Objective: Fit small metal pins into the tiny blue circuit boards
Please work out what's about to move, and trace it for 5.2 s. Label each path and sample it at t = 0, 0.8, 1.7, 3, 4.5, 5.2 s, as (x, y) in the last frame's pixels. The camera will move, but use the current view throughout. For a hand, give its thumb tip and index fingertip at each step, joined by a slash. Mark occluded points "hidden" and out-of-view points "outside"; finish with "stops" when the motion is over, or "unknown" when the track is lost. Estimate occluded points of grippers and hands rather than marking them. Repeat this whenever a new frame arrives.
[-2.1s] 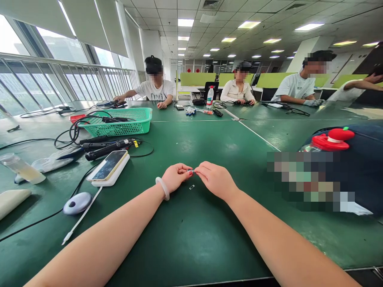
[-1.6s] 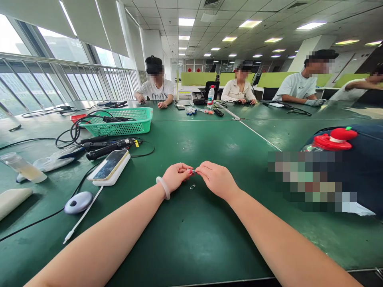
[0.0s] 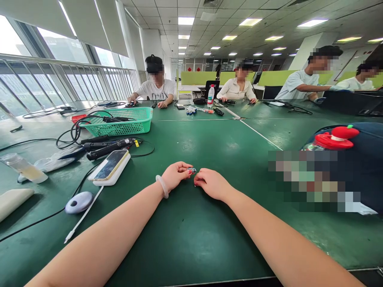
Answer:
tiny blue circuit board: (192, 170) (191, 170) (193, 174) (178, 170) hidden hidden
small U-shaped metal pin: (195, 186) (198, 177) (199, 173) hidden hidden hidden
left hand: (196, 172)/(193, 169) (194, 176)/(192, 168) (194, 180)/(193, 173) (183, 171)/(185, 166) (186, 176)/(191, 173) (188, 169)/(191, 171)
right hand: (196, 182)/(196, 186) (203, 177)/(201, 180) (204, 170)/(203, 175) (188, 178)/(192, 178) (196, 173)/(197, 180) (187, 192)/(187, 187)

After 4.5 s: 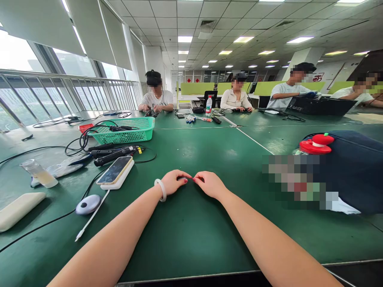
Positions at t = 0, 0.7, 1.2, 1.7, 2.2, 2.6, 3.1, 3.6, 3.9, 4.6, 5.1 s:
tiny blue circuit board: hidden hidden (190, 178) (191, 176) (194, 178) (194, 177) (192, 176) (182, 177) (187, 179) (192, 175) (192, 174)
left hand: (186, 180)/(190, 177) (188, 173)/(190, 175) (190, 173)/(192, 172) (192, 180)/(195, 171) (193, 183)/(198, 173) (193, 183)/(198, 172) (191, 177)/(192, 170) (186, 180)/(189, 179) (194, 181)/(195, 178) (195, 177)/(192, 174) (196, 176)/(190, 174)
right hand: (196, 177)/(196, 184) (187, 194)/(187, 190) (195, 187)/(195, 189) (198, 177)/(196, 179) (198, 176)/(199, 182) (196, 176)/(198, 182) (197, 175)/(195, 182) (191, 188)/(189, 191) (199, 186)/(199, 189) (197, 176)/(197, 179) (197, 175)/(197, 177)

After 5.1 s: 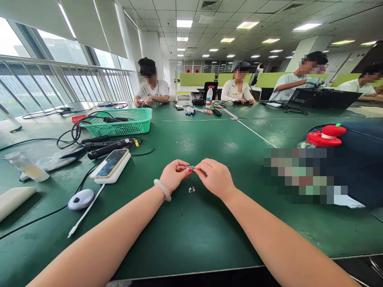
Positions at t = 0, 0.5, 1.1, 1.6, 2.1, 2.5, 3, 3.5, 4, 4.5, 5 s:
tiny metal pin: (193, 189) (193, 189) (193, 189) (193, 189) (193, 189) (193, 189) (193, 189) (192, 188) (194, 175) (194, 171) hidden
left hand: (195, 169)/(189, 167) (195, 171)/(189, 167) (188, 166)/(185, 165) (191, 169)/(187, 167) (193, 173)/(189, 169) (194, 178)/(190, 171) (195, 180)/(192, 173) (191, 172)/(188, 168) (191, 174)/(189, 169) (194, 179)/(191, 173) (193, 180)/(192, 174)
right hand: (196, 168)/(197, 171) (196, 168)/(197, 171) (191, 187)/(190, 185) (198, 182)/(193, 183) (200, 183)/(200, 185) (202, 175)/(201, 179) (197, 172)/(195, 176) (194, 183)/(194, 184) (195, 175)/(196, 179) (200, 170)/(194, 169) (197, 172)/(194, 168)

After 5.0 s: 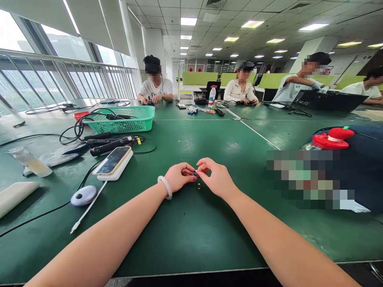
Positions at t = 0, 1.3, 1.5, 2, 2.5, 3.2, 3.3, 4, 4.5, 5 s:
tiny blue circuit board: (195, 174) (191, 165) (192, 166) (192, 166) (194, 170) stops
small U-shaped metal pin: (199, 186) (197, 183) (197, 182) (194, 184) (201, 171) hidden hidden hidden hidden hidden
left hand: (196, 179)/(194, 173) (194, 168)/(190, 165) (195, 169)/(190, 166) (195, 171)/(190, 165) (195, 176)/(192, 169) (194, 175)/(191, 168) (194, 175)/(192, 168) (195, 175)/(193, 170) (195, 176)/(193, 171) (197, 172)/(199, 168)
right hand: (201, 172)/(197, 167) (202, 186)/(199, 189) (203, 182)/(199, 184) (198, 182)/(198, 184) (206, 169)/(205, 174) (201, 169)/(199, 167) (199, 171)/(198, 168) (197, 175)/(198, 176) (196, 176)/(198, 175) (193, 175)/(198, 177)

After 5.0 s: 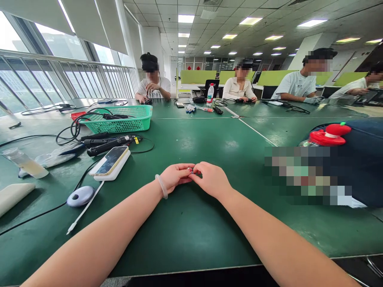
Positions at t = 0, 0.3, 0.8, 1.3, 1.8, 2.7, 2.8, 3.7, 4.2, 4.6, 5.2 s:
tiny blue circuit board: (191, 170) (183, 166) hidden hidden hidden hidden hidden hidden hidden hidden hidden
tiny blue circuit board: hidden hidden hidden hidden (177, 167) (192, 170) (192, 170) (192, 171) (192, 170) (190, 169) (179, 166)
left hand: (194, 171)/(196, 167) (185, 170)/(187, 164) (144, 162)/(144, 159) (147, 155)/(151, 152) (186, 165)/(191, 163) (192, 176)/(195, 166) (192, 176)/(196, 166) (191, 175)/(197, 167) (193, 177)/(198, 167) (191, 173)/(194, 165) (184, 170)/(185, 166)
right hand: (191, 174)/(195, 176) (189, 174)/(193, 174) (198, 168)/(197, 172) (196, 168)/(195, 174) (190, 180)/(188, 179) (194, 171)/(197, 166) (195, 172)/(197, 166) (195, 172)/(196, 164) (195, 172)/(196, 165) (195, 171)/(192, 159) (194, 179)/(192, 182)

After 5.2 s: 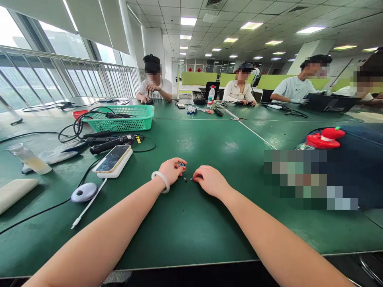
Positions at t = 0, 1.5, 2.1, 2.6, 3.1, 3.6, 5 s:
tiny blue circuit board: (181, 165) (188, 164) (187, 167) (192, 171) (186, 164) (189, 166) (191, 166)
tiny metal pin: (186, 180) (186, 180) hidden hidden hidden (193, 168) hidden
left hand: (185, 169)/(186, 166) (191, 168)/(188, 162) (191, 171)/(187, 165) (195, 178)/(192, 171) (190, 169)/(186, 163) (193, 172)/(187, 166) (195, 172)/(188, 166)
right hand: (195, 178)/(193, 181) (196, 170)/(197, 174) (196, 177)/(193, 182) (198, 169)/(194, 173) (190, 180)/(188, 180) (197, 169)/(196, 171) (197, 168)/(197, 170)

